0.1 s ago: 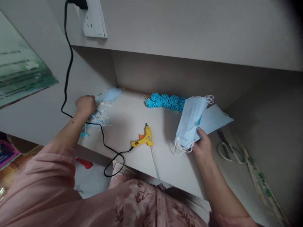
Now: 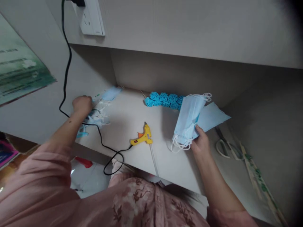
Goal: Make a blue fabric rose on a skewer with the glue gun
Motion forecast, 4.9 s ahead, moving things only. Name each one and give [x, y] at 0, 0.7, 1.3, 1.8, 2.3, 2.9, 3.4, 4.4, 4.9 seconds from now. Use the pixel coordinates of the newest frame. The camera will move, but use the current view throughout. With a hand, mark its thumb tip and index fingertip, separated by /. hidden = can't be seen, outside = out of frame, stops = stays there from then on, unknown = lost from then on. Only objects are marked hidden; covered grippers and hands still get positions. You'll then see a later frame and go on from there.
thick stack of blue face masks: [188, 119] [178, 122] [160, 110] [165, 126] stops
thin bunch of blue face masks: [211, 118] [211, 119] [213, 123] [199, 122] [184, 118] [202, 129] [197, 128] hidden hidden
left hand: [95, 104]/[94, 107] [173, 120]/[174, 118] [160, 107]/[161, 104] [191, 113]/[186, 110] [167, 87]/[166, 89] [196, 112]/[197, 115] [192, 119]/[191, 122] unknown
right hand: [192, 124]/[193, 123] [188, 129]/[188, 124] [197, 122]/[196, 119] [184, 127]/[184, 123] [188, 123]/[186, 124] [195, 122]/[192, 121] [198, 123]/[202, 117] [197, 123]/[194, 120] [193, 124]/[190, 123]

